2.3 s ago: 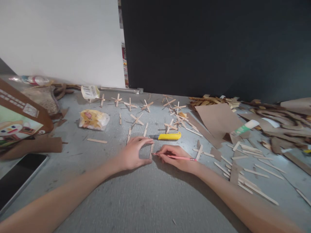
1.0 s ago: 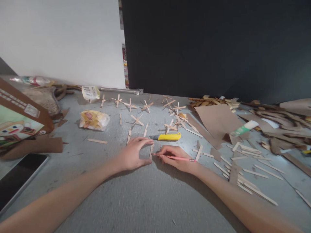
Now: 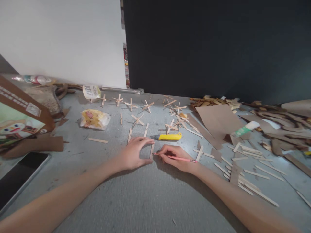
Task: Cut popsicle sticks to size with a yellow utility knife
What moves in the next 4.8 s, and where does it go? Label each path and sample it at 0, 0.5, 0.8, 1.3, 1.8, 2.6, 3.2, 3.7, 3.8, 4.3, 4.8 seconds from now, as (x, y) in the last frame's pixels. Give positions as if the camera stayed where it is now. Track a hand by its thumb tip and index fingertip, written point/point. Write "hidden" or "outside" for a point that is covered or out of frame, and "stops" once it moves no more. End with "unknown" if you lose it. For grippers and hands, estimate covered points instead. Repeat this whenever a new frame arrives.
left hand: (152, 161)/(155, 143) (152, 161)/(155, 143) (152, 161)/(154, 143) (151, 161)/(154, 143) (152, 161)/(154, 143) (152, 161)/(155, 143) (152, 161)/(155, 143) (152, 161)/(154, 143) (152, 161)/(154, 143) (150, 154)/(154, 152) (150, 154)/(154, 152)
right hand: (160, 156)/(161, 160) (159, 156)/(160, 159) (159, 156)/(160, 159) (159, 156)/(160, 159) (159, 156)/(160, 159) (159, 156)/(160, 159) (159, 155)/(160, 159) (159, 156)/(161, 158) (159, 155)/(161, 158) (163, 152)/(161, 152) (162, 154)/(164, 157)

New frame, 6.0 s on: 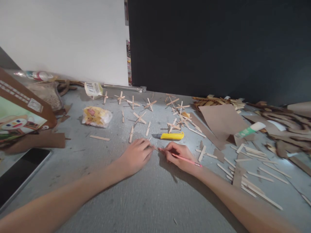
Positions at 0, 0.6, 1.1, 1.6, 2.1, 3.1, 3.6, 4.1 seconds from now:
pink pencil: (180, 157) (180, 157) (180, 158) (180, 158) (180, 159) (181, 160) (178, 163) (178, 163)
wooden popsicle stick: (155, 148) (155, 148) (155, 148) (154, 148) (154, 148) (151, 153) stops
left hand: (152, 152)/(155, 150) (152, 152)/(156, 150) (152, 152)/(155, 150) (151, 152)/(156, 150) (151, 153)/(156, 150) (156, 160)/(153, 153) (159, 162)/(154, 153) (159, 162)/(154, 153)
right hand: (165, 154)/(166, 156) (164, 153)/(166, 156) (164, 153)/(167, 156) (164, 153)/(167, 156) (165, 154)/(167, 156) (165, 152)/(165, 153) (161, 160)/(164, 163) (161, 160)/(165, 163)

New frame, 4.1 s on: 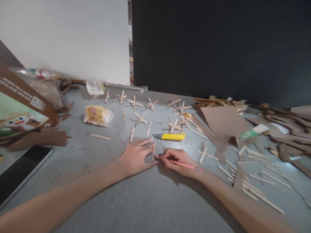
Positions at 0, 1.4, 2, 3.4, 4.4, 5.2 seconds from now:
pink pencil: (179, 164) (157, 165) stops
wooden popsicle stick: (154, 153) (150, 155) (147, 136) (148, 135) (149, 136) (151, 138)
left hand: (159, 162)/(155, 153) (155, 165)/(155, 147) (151, 141)/(147, 137) (150, 141)/(147, 139) (151, 142)/(149, 144) (152, 143)/(151, 150)
right hand: (161, 160)/(165, 164) (172, 144)/(164, 135) (172, 143)/(168, 140) (170, 144)/(166, 145) (171, 145)/(163, 138) (170, 145)/(162, 137)

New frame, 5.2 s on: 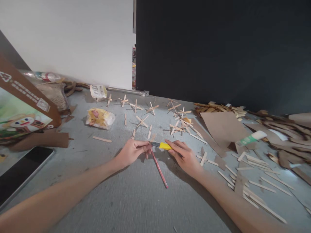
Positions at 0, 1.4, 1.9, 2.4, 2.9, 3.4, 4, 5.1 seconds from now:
left hand: (153, 146)/(152, 154) (152, 143)/(151, 147) stops
right hand: (171, 149)/(162, 141) (170, 148)/(167, 147) stops

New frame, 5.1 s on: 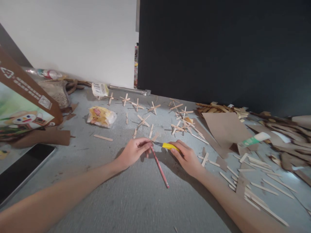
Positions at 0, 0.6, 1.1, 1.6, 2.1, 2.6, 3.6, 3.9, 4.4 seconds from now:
left hand: (154, 144)/(153, 149) (154, 146)/(152, 153) (154, 146)/(151, 155) (155, 146)/(150, 156) (153, 142)/(151, 151) (154, 143)/(151, 154) (154, 142)/(152, 149) stops

